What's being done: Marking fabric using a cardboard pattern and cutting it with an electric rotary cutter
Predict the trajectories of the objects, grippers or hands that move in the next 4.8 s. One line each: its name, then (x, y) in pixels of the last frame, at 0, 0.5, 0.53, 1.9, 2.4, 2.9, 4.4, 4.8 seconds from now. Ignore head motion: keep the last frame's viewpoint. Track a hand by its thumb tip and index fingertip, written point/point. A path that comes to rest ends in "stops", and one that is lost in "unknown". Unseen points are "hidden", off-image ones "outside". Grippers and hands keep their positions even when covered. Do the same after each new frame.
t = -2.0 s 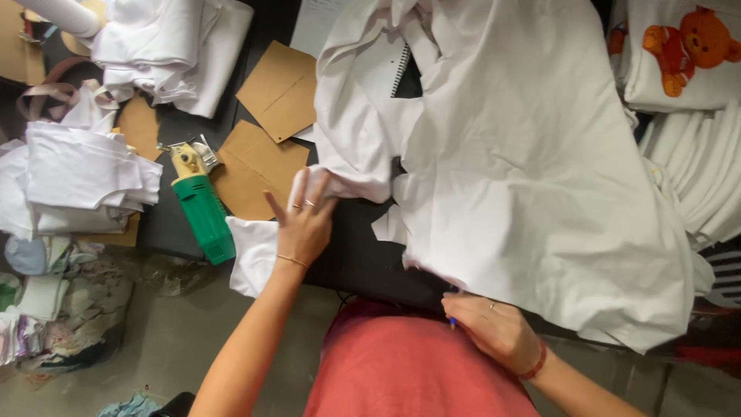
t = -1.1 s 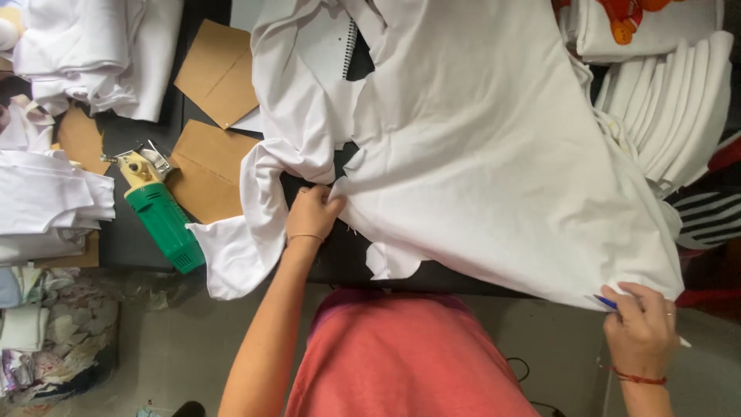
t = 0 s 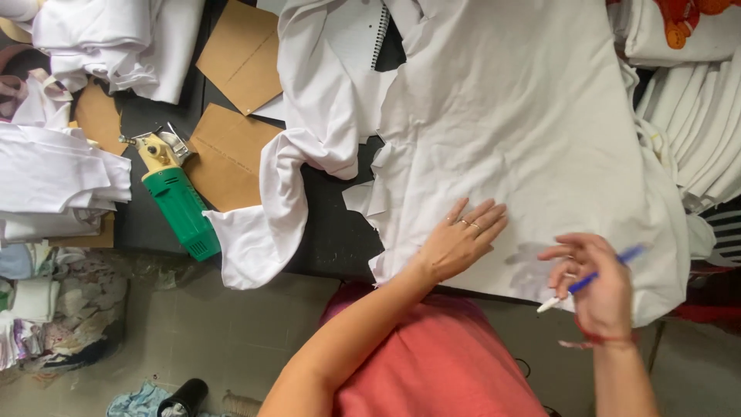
blue pen with white cap: (591, 278) (480, 257) (467, 260) (504, 240) (492, 234) (471, 245) (499, 212) (499, 217)
cardboard sleeve pattern: (232, 156) (232, 156) (232, 156) (232, 156) (232, 156) (226, 158) (443, 218) (439, 221)
left hand: (484, 245)/(500, 218) (381, 227)/(358, 198) (381, 237)/(352, 208) (372, 200)/(384, 186) (384, 216)/(378, 189) (224, 147)/(191, 108) (409, 237)/(432, 230) (445, 275)/(464, 249)
right hand: (579, 241)/(559, 242) (459, 259)/(465, 252) (450, 264)/(454, 256) (491, 248)/(493, 226) (500, 226)/(496, 217) (446, 237)/(453, 227) (473, 223)/(494, 192) (473, 225)/(493, 195)

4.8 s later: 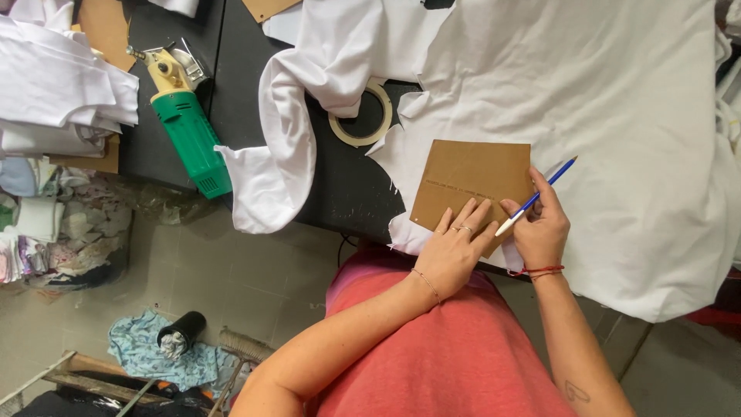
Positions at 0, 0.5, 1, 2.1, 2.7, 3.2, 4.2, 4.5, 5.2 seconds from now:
blue pen with white cap: (537, 196) (536, 194) (540, 192) (531, 170) (438, 185) (487, 111) (565, 184) (552, 243) (498, 254)
left hand: (468, 250)/(493, 225) (465, 249)/(491, 227) (468, 249)/(490, 230) (460, 255)/(486, 235) (472, 252)/(488, 238) (463, 229)/(474, 219) (483, 231)/(519, 188) (478, 235)/(520, 198) (441, 211)/(443, 208)
right hand: (506, 202)/(536, 171) (505, 201)/(533, 171) (504, 188)/(502, 174) (513, 165)/(512, 141) (413, 208)/(412, 199) (453, 125)/(453, 120) (553, 169)/(556, 161) (544, 224)/(549, 213) (484, 251)/(477, 242)

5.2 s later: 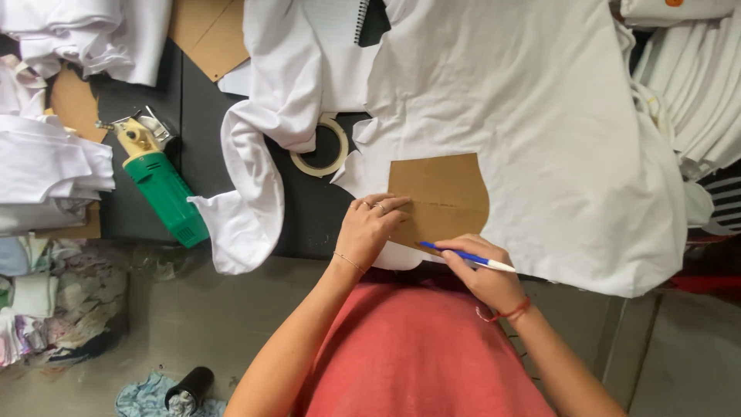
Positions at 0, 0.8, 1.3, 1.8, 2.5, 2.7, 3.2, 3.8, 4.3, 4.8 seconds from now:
blue pen with white cap: (465, 256) (516, 239) (432, 207) (217, 122) (198, 114) stops
cardboard sleeve pattern: (438, 203) (440, 208) (188, 137) (63, 95) (65, 62) (68, 81) stops
green electric rotary cutter: (160, 181) (160, 181) (160, 181) (160, 181) (146, 243) (207, 289) (445, 358) (451, 349) (452, 333) (459, 299)
left hand: (406, 224)/(408, 221) (397, 217)/(390, 191) (176, 195)/(171, 195) (57, 170)/(31, 151) (29, 117)/(9, 91) (50, 164)/(40, 138) (373, 278)/(382, 274) (418, 266)/(428, 257) (410, 259)/(429, 260) (417, 259)/(429, 258)
right hand: (445, 255)/(438, 247) (502, 233)/(492, 250) (418, 234)/(414, 223) (185, 162)/(179, 131) (129, 278)/(152, 229) (186, 320)/(220, 262) (420, 356)/(436, 349) (429, 347)/(446, 343) (430, 319)/(449, 315) (416, 278)/(451, 288)

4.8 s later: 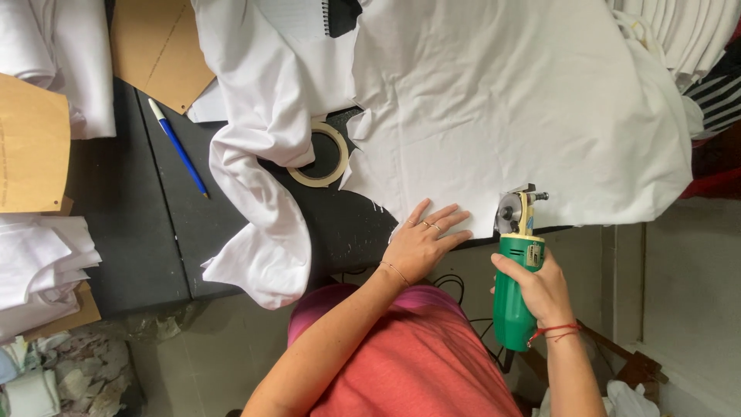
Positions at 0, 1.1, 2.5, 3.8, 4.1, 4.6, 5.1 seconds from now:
green electric rotary cutter: (518, 266) (525, 164) (473, 117) (560, 241) (568, 243) (543, 236) (487, 230)
left hand: (455, 238)/(466, 234) (446, 243)/(453, 239) (421, 254)/(420, 256) (337, 248)/(349, 246) (401, 263)/(409, 265) (394, 260)/(408, 265) (405, 266)/(406, 263)
right hand: (473, 258)/(504, 257) (504, 174)/(514, 160) (489, 142)/(464, 115) (574, 269)/(547, 232) (580, 272)/(558, 237) (556, 263)/(535, 234) (491, 264)/(481, 224)

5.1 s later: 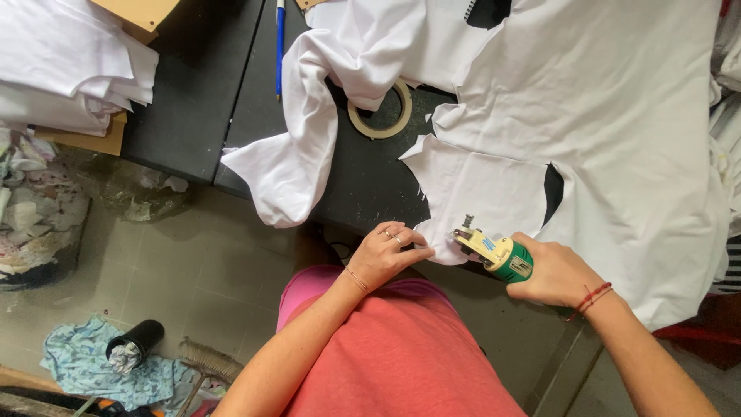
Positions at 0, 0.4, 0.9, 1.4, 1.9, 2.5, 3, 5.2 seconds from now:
green electric rotary cutter: (511, 261) (491, 272) (441, 298) (438, 282) (456, 227) (441, 258) (415, 249) (360, 214)
small white fabric scrap: (440, 246) (435, 251) (418, 240) (415, 233) (420, 217) (272, 257) (62, 174) hidden
left hand: (427, 253)/(428, 251) (419, 245)/(422, 246) (398, 235)/(411, 241) (397, 232)/(408, 242) (403, 237)/(399, 243) (224, 237)/(220, 232) (96, 206)/(77, 194) outside
right hand: (501, 291)/(507, 253) (481, 297)/(489, 266) (420, 291)/(438, 291) (417, 270)/(434, 274) (424, 214)/(456, 220) (421, 255)/(422, 254) (392, 260)/(393, 258) (325, 238)/(356, 219)

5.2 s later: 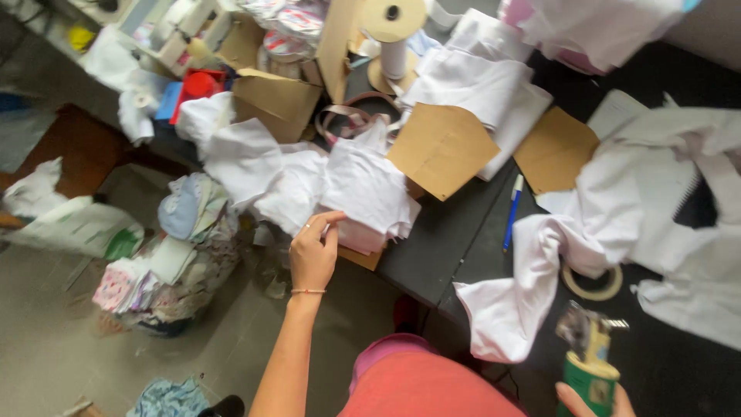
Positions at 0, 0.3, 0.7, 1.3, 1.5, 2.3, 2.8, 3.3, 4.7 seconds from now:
large white fabric sheet: (660, 208) (660, 208) (660, 208) (660, 208) (660, 208) outside outside outside outside
green electric rotary cutter: (592, 371) (494, 309) (458, 262) (446, 255) (451, 269) (451, 269) (451, 269) (451, 269) hidden
left hand: (331, 227)/(345, 218) (414, 277)/(427, 276) (424, 313)/(436, 313) (438, 285)/(451, 287) (502, 268)/(512, 267) outside unknown
right hand: (559, 387)/(584, 374) (475, 312)/(500, 286) (437, 272)/(480, 253) (429, 278)/(469, 247) (465, 298)/(489, 267) outside outside outside outside

